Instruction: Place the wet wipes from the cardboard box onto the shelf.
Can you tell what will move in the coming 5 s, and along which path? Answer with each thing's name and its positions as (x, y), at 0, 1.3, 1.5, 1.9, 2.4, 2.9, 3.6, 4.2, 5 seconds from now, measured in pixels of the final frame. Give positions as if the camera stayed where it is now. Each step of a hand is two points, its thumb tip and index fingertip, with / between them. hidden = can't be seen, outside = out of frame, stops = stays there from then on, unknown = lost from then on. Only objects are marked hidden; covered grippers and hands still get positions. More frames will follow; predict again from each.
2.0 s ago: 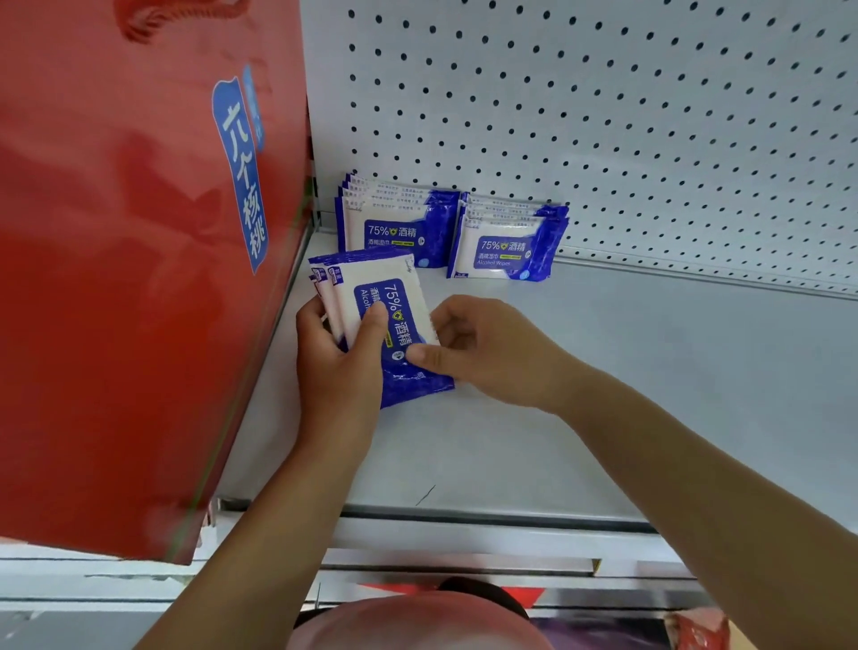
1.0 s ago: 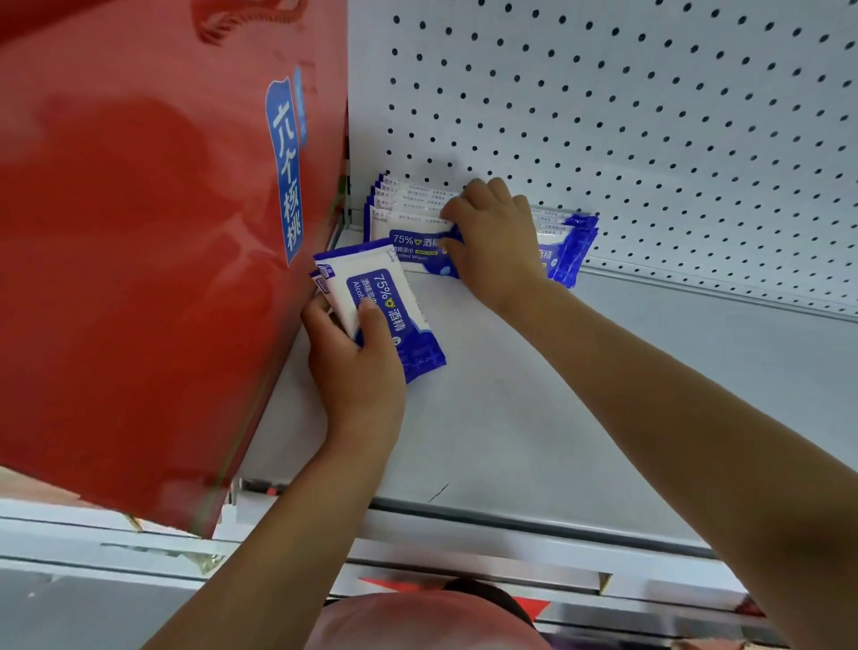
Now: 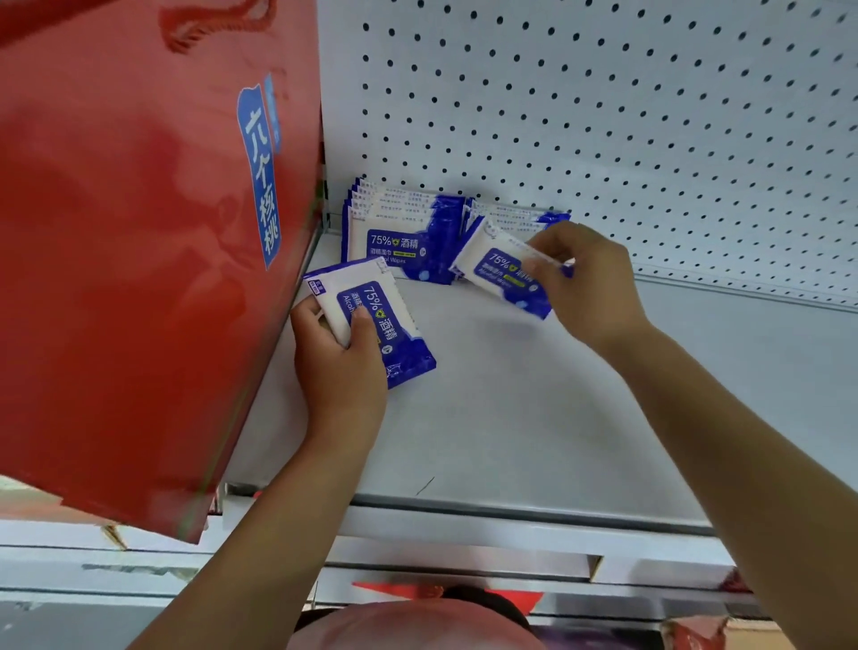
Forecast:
small bunch of blue-and-white alcohol wipe packs: (371, 323) (407, 257) (399, 259) (398, 253) (389, 248) stops
blue-and-white alcohol wipe pack: (508, 268) (533, 267) stops
left hand: (359, 304)/(334, 288) (397, 338)/(354, 303) (409, 347)/(369, 328) (410, 349)/(372, 331) (520, 475)/(498, 422) outside outside outside outside
right hand: (532, 263)/(529, 259) (442, 257)/(449, 250) (424, 248)/(428, 237) (423, 254)/(439, 227) (571, 469)/(598, 421) outside outside outside outside

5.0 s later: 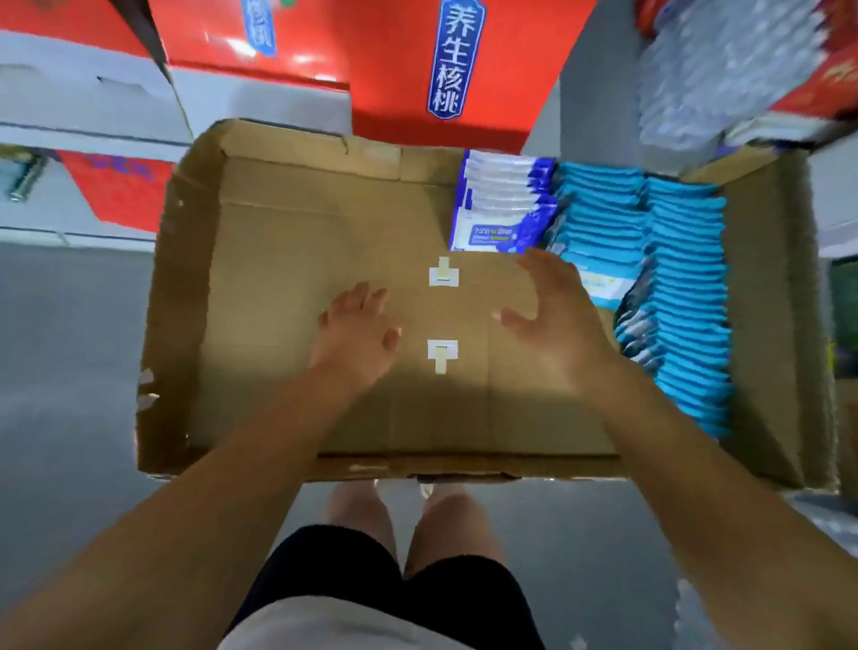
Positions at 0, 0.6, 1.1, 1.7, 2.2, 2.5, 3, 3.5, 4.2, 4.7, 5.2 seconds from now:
thick stack of blue-and-white alcohol wipe packs: (503, 205) (487, 224) (481, 270) (368, 432) outside outside outside outside outside outside outside
left hand: (394, 327)/(379, 290) (403, 322)/(387, 291) (447, 282)/(421, 291) (348, 417)/(376, 394) unknown
right hand: (496, 316)/(520, 267) (487, 249)/(505, 185) (471, 275)/(491, 254) (357, 443)/(346, 410) unknown

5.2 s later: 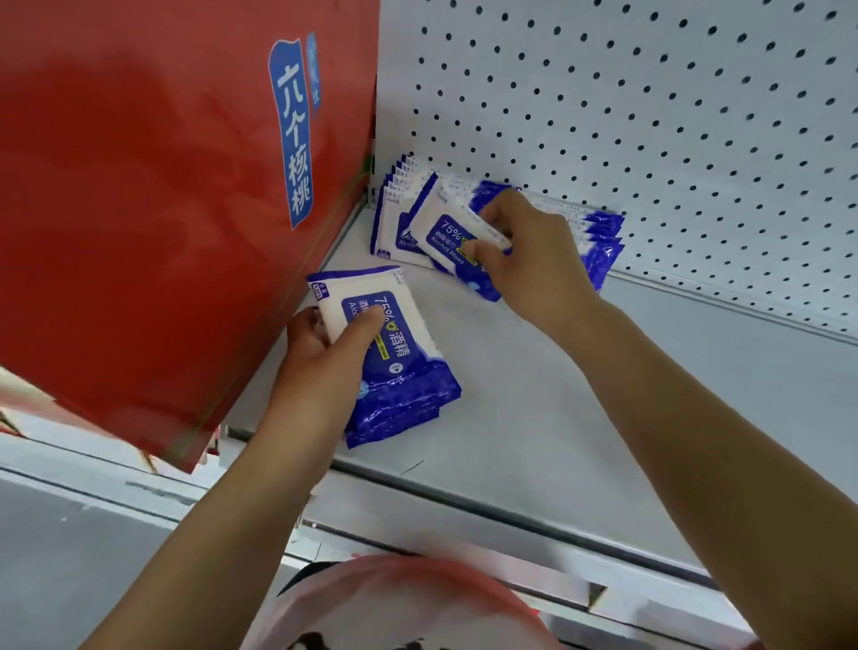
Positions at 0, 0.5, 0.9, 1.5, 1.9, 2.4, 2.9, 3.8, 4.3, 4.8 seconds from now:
thick stack of blue-and-white alcohol wipe packs: (386, 351) (379, 352) (394, 353) (411, 326) (406, 322) (369, 314) (370, 310) (365, 319) (355, 316) (359, 315)
blue-and-white alcohol wipe pack: (460, 239) (437, 250) (442, 254) (442, 254) (442, 254) (440, 259) (424, 243) (410, 245) (410, 245) hidden
blue-and-white alcohol wipe pack: hidden hidden (409, 350) (559, 282) (555, 276) (573, 280) stops
blue-and-white alcohol wipe pack: hidden hidden hidden hidden hidden hidden hidden (401, 311) (415, 281) (417, 249)
left hand: (377, 309)/(349, 307) (368, 309)/(337, 307) (392, 294)/(358, 296) (418, 302)/(365, 278) (410, 303)/(356, 283) (380, 300)/(308, 290) (380, 301)/(308, 291) (349, 298)/(321, 288) (351, 311)/(286, 297) (353, 310)/(291, 296)
right hand: (470, 241)/(485, 230) (439, 239)/(454, 201) (421, 307)/(433, 324) (562, 271)/(582, 267) (559, 276)/(575, 249) (451, 292)/(468, 230) (446, 264)/(465, 214) (424, 301)/(433, 297) (423, 274)/(430, 235) (426, 264)/(435, 218)

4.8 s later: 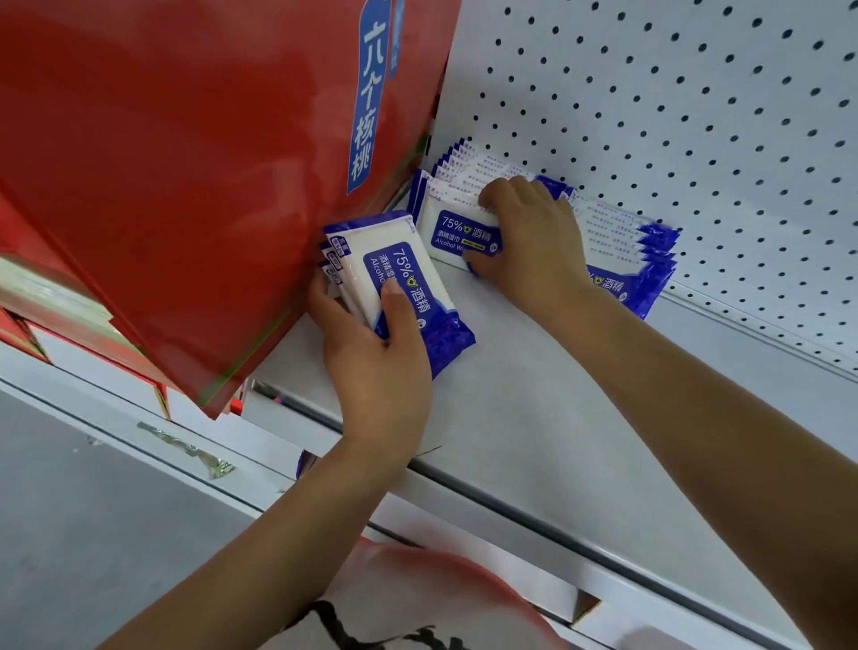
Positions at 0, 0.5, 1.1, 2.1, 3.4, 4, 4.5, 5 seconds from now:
thick stack of blue-and-white alcohol wipe packs: (399, 291) (401, 290) (414, 304) (432, 313) (395, 302) (464, 268) (454, 244) (458, 244)
blue-and-white alcohol wipe pack: (465, 233) (473, 235) (482, 230) (482, 230) hidden hidden hidden hidden
blue-and-white alcohol wipe pack: hidden hidden (505, 300) (588, 289) (638, 284) stops
blue-and-white alcohol wipe pack: hidden hidden hidden hidden (464, 247) (462, 214) hidden hidden
left hand: (395, 285)/(335, 262) (398, 281)/(337, 259) (408, 292)/(372, 259) (428, 293)/(381, 256) (384, 290)/(344, 274) (412, 315)/(388, 271) (446, 339)/(418, 288) (444, 342)/(419, 292)
right hand: (469, 251)/(486, 206) (473, 242)/(507, 205) (529, 300)/(537, 296) (567, 293)/(607, 260) (476, 220)/(481, 202) (467, 268)/(482, 246) (449, 272)/(476, 212) (461, 288)/(496, 224)

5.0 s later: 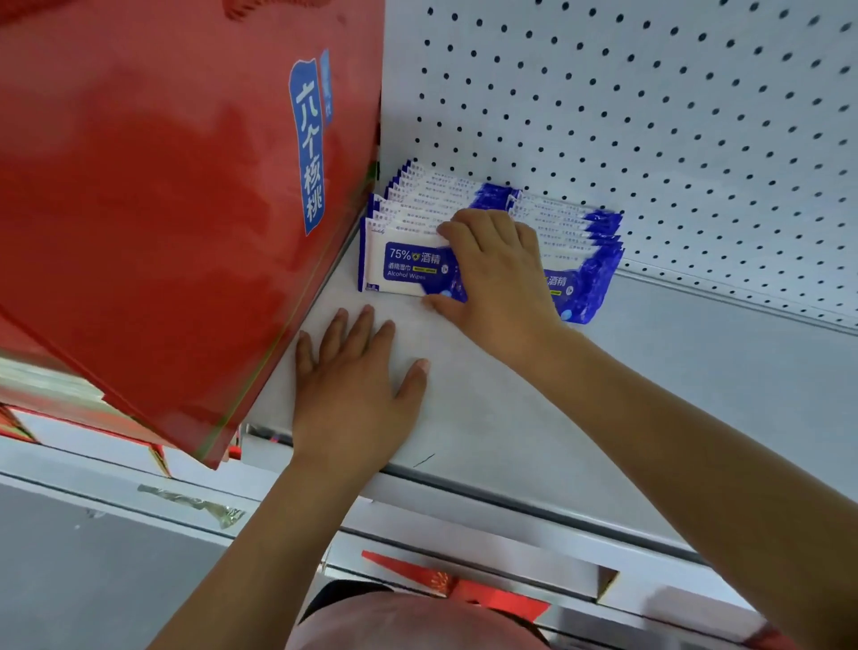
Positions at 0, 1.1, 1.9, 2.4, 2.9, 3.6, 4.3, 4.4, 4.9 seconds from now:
left hand: (422, 355)/(392, 312) outside outside outside outside outside outside outside unknown
right hand: (430, 302)/(452, 238) outside outside unknown

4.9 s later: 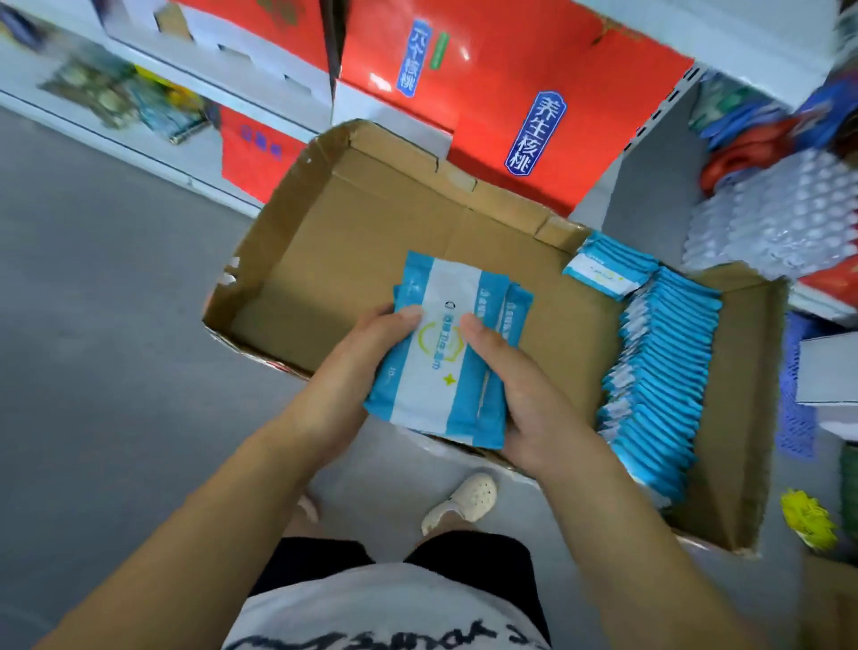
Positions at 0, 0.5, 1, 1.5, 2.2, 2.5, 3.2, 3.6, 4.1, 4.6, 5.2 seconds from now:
stack of teal-and-white wipe packs: (445, 348) (41, 240) outside outside outside outside outside outside outside outside outside
left hand: (418, 324)/(426, 323) outside/(48, 193) outside outside outside outside outside outside outside outside outside
right hand: (454, 324)/(424, 318) outside outside outside outside outside outside outside outside outside outside

